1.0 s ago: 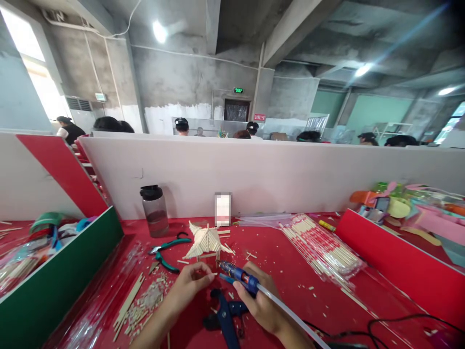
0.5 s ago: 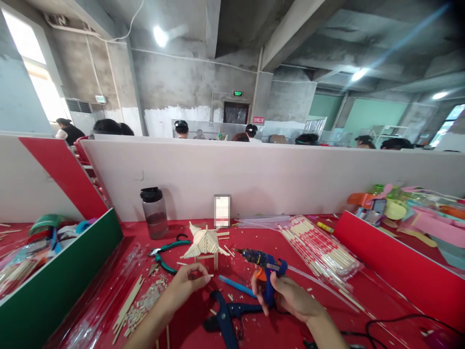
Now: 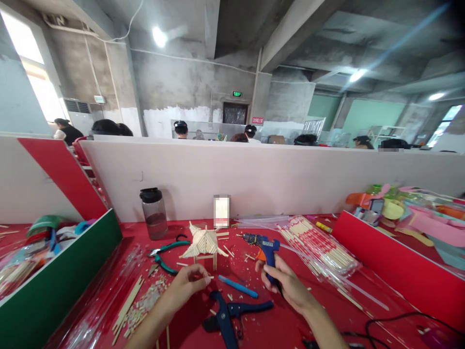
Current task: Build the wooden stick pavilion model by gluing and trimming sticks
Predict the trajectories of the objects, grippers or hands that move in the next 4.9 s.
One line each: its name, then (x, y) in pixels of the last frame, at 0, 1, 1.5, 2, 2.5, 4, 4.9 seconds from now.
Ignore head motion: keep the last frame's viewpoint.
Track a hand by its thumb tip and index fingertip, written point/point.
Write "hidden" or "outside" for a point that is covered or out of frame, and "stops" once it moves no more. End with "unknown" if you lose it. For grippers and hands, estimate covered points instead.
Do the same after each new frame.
blue hot glue gun: (266, 246) (261, 252) stops
short wooden stick piece: (211, 277) (214, 266) (215, 256) stops
left hand: (213, 278)/(206, 283) (217, 267)/(211, 276) (218, 258)/(215, 264) (219, 257)/(217, 262) (219, 255)/(218, 260) (221, 254)/(218, 260) (220, 254)/(219, 264)

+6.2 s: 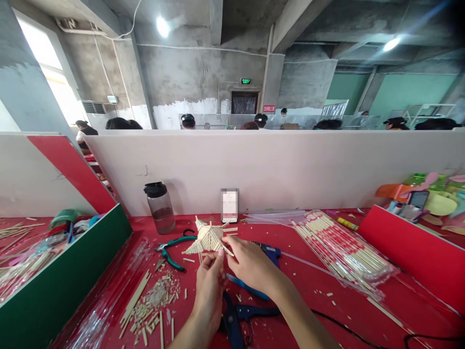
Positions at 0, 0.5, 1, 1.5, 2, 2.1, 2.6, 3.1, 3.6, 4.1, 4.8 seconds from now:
left hand: (225, 250)/(221, 258) (226, 252)/(221, 257) (210, 261)/(209, 268) (184, 256)/(181, 247) (176, 285)/(176, 300) (185, 289)/(182, 306) (188, 289)/(195, 285) (188, 290)/(193, 294) (203, 310)/(211, 314) (209, 312)/(220, 312) (211, 313)/(214, 314)
right hand: (229, 253)/(221, 243) (229, 254)/(222, 243) (229, 255)/(221, 244) (229, 256)/(220, 244) (220, 254)/(216, 245) (220, 254)/(216, 245) (219, 257)/(216, 246) (232, 265)/(228, 256) (217, 314)/(208, 314) (219, 314)/(217, 311) (221, 318)/(214, 314)

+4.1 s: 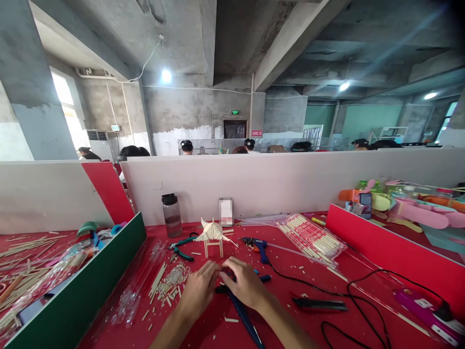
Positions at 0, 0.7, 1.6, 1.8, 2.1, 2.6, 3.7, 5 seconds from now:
left hand: (217, 272)/(224, 274) (217, 277)/(220, 279) (213, 277)/(218, 280) (208, 273)/(211, 277) (192, 262)/(193, 267) (177, 264)/(179, 264) (191, 284)/(194, 288) (219, 266)/(219, 270)
right hand: (223, 272)/(221, 272) (225, 275)/(220, 274) (225, 275)/(218, 271) (225, 274)/(218, 271) (230, 267)/(224, 264) (238, 259)/(232, 258) (237, 260)/(233, 263) (223, 276)/(221, 277)

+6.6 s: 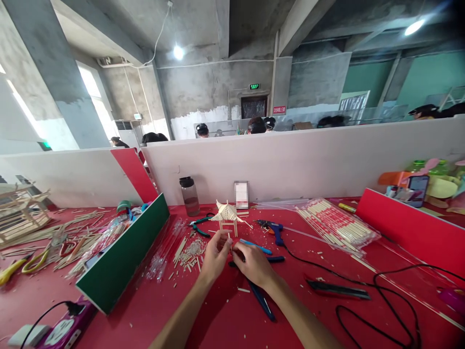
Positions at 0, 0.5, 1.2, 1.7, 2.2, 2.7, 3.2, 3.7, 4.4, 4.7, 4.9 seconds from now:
dark blue cutting shears: (258, 293) (258, 293) (258, 293) (258, 293) (258, 293) (243, 253) (236, 244) stops
left hand: (233, 239)/(232, 235) (232, 243)/(232, 235) (229, 242)/(230, 239) (230, 244)/(233, 239) (226, 245)/(230, 237) (227, 240)/(228, 233) (228, 240)/(224, 231) stops
right hand: (234, 251)/(232, 256) (234, 253)/(232, 258) (235, 252)/(234, 257) (259, 247)/(254, 245) (239, 279)/(246, 253) (244, 260)/(246, 248) (241, 247)/(239, 247) (238, 247)/(236, 251) stops

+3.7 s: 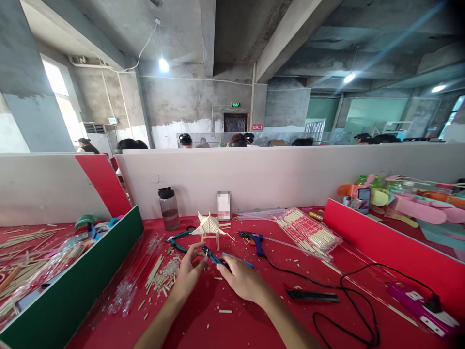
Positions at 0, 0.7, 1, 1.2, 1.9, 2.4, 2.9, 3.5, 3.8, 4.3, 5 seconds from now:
right hand: (220, 263)/(218, 268) (220, 261)/(218, 268) (220, 262)/(217, 268) (220, 262)/(217, 265) (220, 262)/(219, 270) (220, 263)/(221, 272) (221, 263)/(225, 271) (220, 262)/(223, 272) (221, 261)/(225, 276) (221, 263)/(225, 277) (223, 261)/(228, 267)

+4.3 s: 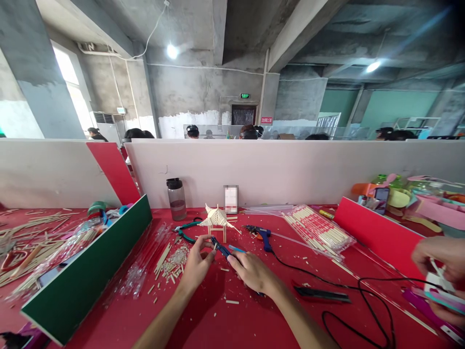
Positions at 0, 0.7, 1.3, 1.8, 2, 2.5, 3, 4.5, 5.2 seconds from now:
dark blue cutting shears: (225, 251) (229, 250) (228, 262) (228, 272) stops
short wooden stick piece: (215, 246) (214, 246) (214, 245) (218, 242) (219, 242) (231, 230) (227, 227) stops
left hand: (217, 250)/(214, 239) (217, 248)/(213, 238) (217, 248)/(215, 243) (218, 246)/(216, 254) (219, 245)/(216, 257) (233, 233)/(232, 242) (226, 227)/(226, 240) (225, 223)/(226, 236) (227, 223)/(227, 234)
right hand: (229, 255)/(232, 269) (231, 253)/(235, 260) (230, 268)/(234, 261) (223, 274)/(232, 257) (224, 262)/(229, 254) (233, 227)/(231, 229) (236, 209)/(236, 211) (229, 224)/(225, 221) (229, 224)/(225, 222)

